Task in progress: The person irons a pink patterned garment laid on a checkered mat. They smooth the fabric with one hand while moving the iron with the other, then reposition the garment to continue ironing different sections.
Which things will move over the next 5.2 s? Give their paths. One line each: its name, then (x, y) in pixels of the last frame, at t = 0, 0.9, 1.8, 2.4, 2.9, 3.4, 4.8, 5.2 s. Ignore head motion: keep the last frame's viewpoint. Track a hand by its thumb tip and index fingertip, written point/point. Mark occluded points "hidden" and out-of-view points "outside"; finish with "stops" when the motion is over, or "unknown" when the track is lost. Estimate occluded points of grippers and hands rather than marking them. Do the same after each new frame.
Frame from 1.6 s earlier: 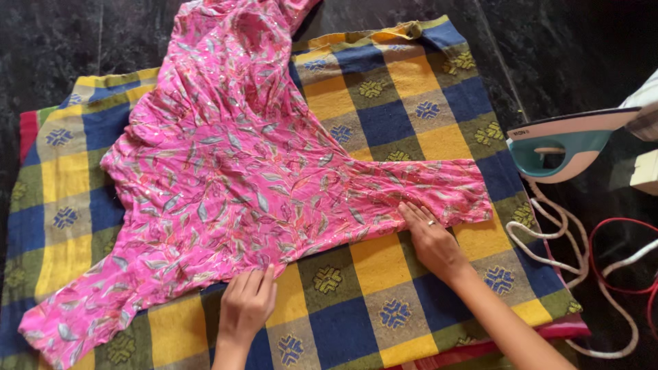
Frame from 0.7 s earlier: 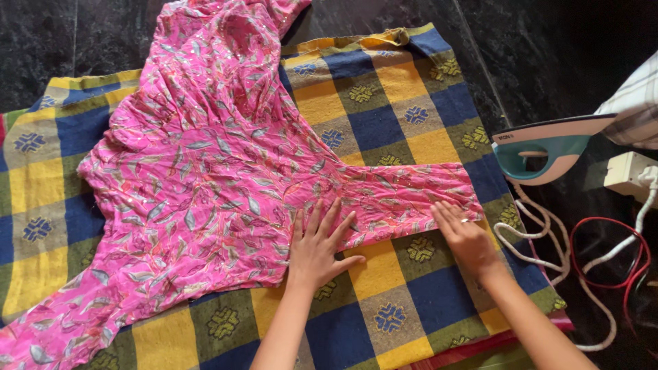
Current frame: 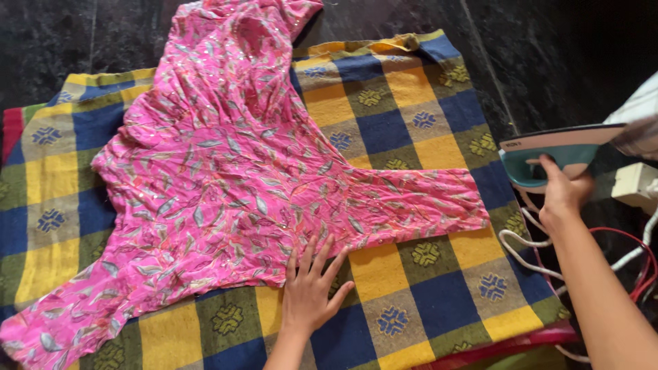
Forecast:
white and teal iron: (555, 159) (413, 235) (432, 227) (451, 224) (461, 221) (484, 230) (450, 229) (441, 251)
left hand: (351, 283)/(345, 247) (335, 281)/(321, 257) (334, 280)/(321, 258) (335, 283)/(322, 260) (333, 282)/(322, 259) stops
right hand: (543, 158)/(560, 154) (399, 226)/(417, 218) (418, 220)/(441, 215) (432, 212)/(461, 210) (444, 206)/(474, 204) (470, 214)/(500, 214) (432, 219)/(460, 216) (422, 237)/(444, 243)

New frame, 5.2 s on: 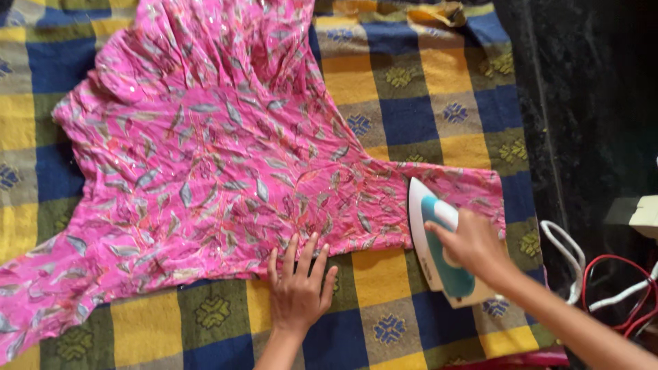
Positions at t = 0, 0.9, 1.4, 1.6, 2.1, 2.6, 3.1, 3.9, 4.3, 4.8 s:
white and teal iron: (448, 245) (430, 234) (414, 221) (403, 236) (392, 250) (397, 195) (428, 209) (532, 191) (373, 218) (381, 230)
left hand: (333, 269)/(323, 246) (333, 268)/(321, 250) (328, 262)/(311, 252) (325, 261)/(307, 255) (318, 259)/(304, 252) (311, 258)/(293, 249) (310, 257)/(293, 248) (302, 254)/(285, 246) (257, 247)/(231, 222) (244, 247)/(217, 224)
right hand: (429, 227)/(449, 235) (410, 218)/(433, 216) (395, 204)/(413, 206) (383, 221)/(402, 218) (380, 251)/(395, 233) (378, 182)/(398, 174) (412, 198)/(437, 196) (496, 197)/(535, 196) (372, 220)/(373, 193) (370, 255)/(379, 226)

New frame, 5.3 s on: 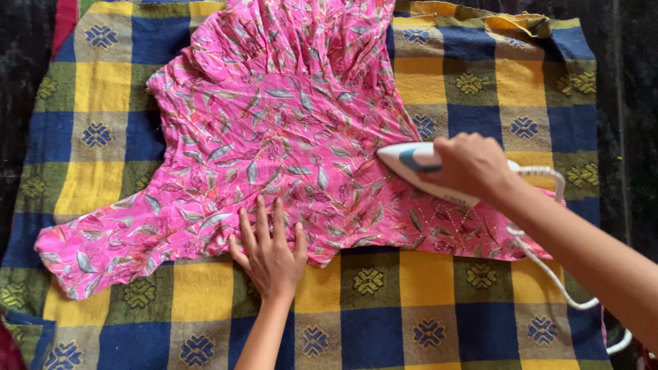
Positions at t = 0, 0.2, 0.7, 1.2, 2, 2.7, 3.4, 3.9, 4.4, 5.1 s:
white and teal iron: (437, 171) (436, 146) (424, 222) (412, 175) (384, 231) (391, 132) (408, 238) (444, 186) (425, 237) (381, 233)
left hand: (297, 225)/(277, 200) (296, 226)/(276, 199) (295, 227)/(274, 200) (293, 227)/(273, 201) (290, 230)/(263, 204) (289, 226)/(264, 202) (287, 228)/(263, 205) (286, 227)/(262, 203) (262, 228)/(234, 209) (190, 261)/(153, 248)
right hand: (421, 173)/(446, 161) (414, 145)/(437, 132) (408, 225)/(432, 217) (399, 170)/(421, 164) (359, 226)/(388, 229) (368, 118)/(393, 112) (388, 244)/(415, 231) (418, 177)/(446, 171) (406, 243)/(434, 228) (364, 248)/(385, 231)

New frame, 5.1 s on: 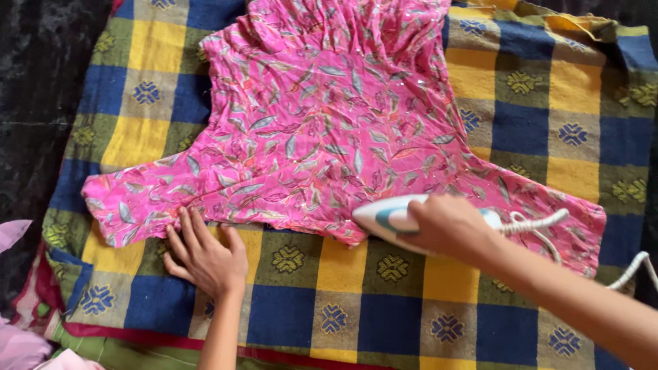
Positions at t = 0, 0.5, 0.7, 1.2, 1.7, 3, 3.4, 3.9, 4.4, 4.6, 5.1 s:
white and teal iron: (416, 223) (403, 186) (392, 176) (436, 115) (498, 198) (447, 168) (503, 178) (324, 186) (325, 203) (303, 169) (293, 197)
left hand: (224, 226)/(191, 208) (291, 230)/(278, 213) (342, 248)/(334, 227) (339, 241)/(335, 223) (346, 247)/(350, 235) (221, 218)/(188, 198) (219, 219)/(182, 201) (200, 219)/(157, 215) (164, 208)/(112, 246) (157, 214)/(100, 264) (138, 237)/(103, 250)
right hand: (397, 236)/(420, 222) (391, 199)/(417, 183) (370, 187)/(395, 167) (413, 98)/(440, 87) (469, 177)/(501, 175) (426, 151)/(453, 145) (473, 159)/(510, 158) (299, 188)/(322, 180) (302, 203)/(326, 192) (274, 165)/(290, 158) (271, 204)/(288, 186)

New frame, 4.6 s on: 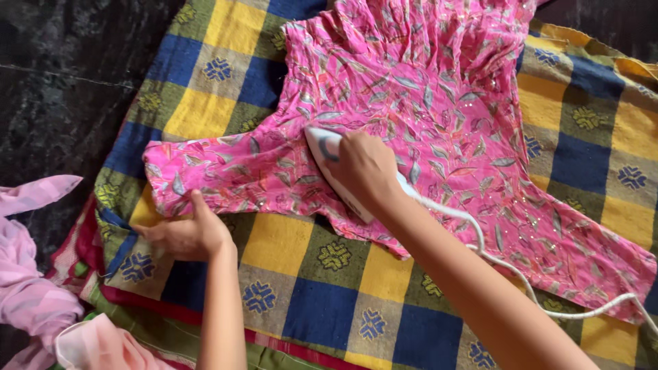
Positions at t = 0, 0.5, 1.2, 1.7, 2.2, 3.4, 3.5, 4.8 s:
white and teal iron: (355, 171) (341, 196) (466, 145) (572, 225) (368, 138) (436, 157) (365, 157) (271, 189)
pink leaf-patterned dress: (399, 144) (391, 139) (392, 132) (395, 133) (395, 131) (388, 133) stops
left hand: (198, 191)/(135, 231) (175, 211)/(139, 217) (168, 212)/(148, 218) (178, 211)/(178, 206) (195, 214)/(185, 194) (195, 201)/(164, 199) (196, 202)/(160, 201) (165, 212)/(150, 204)
right hand: (327, 162)/(344, 157) (319, 199)/(338, 185) (449, 118)/(481, 110) (556, 191)/(592, 202) (333, 110)/(365, 126) (418, 157)/(444, 151) (356, 167)/(379, 153) (232, 190)/(249, 195)

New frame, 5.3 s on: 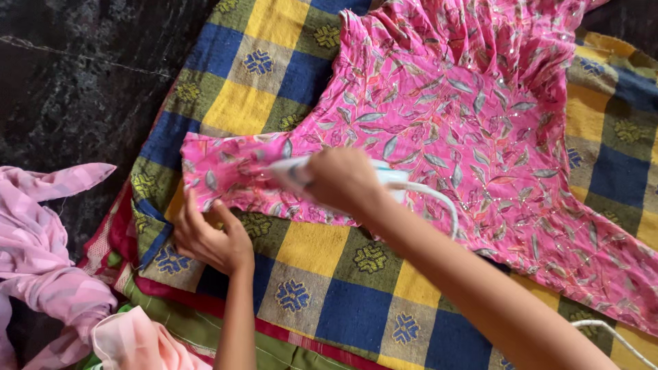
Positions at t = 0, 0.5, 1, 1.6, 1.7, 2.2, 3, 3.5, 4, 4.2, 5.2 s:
white and teal iron: (337, 183) (289, 170) (416, 149) (592, 320) (624, 355) outside outside outside outside outside outside
pink leaf-patterned dress: (440, 144) (440, 144) (433, 144) (427, 153) (421, 149) (410, 144) stops
left hand: (217, 200)/(190, 190) (210, 203)/(174, 194) (212, 196)/(202, 202) (200, 209)/(199, 210) (199, 206)/(197, 206) (198, 201)/(191, 198) (206, 199)/(196, 192) (200, 199)/(191, 197) (198, 204)/(191, 200) (200, 209)/(193, 203) (237, 226)/(230, 224)
right hand: (298, 183)/(319, 187) (260, 165)/(264, 166) (393, 119)/(416, 125) (567, 299)/(609, 307) (602, 329)/(639, 347) outside outside outside outside outside outside

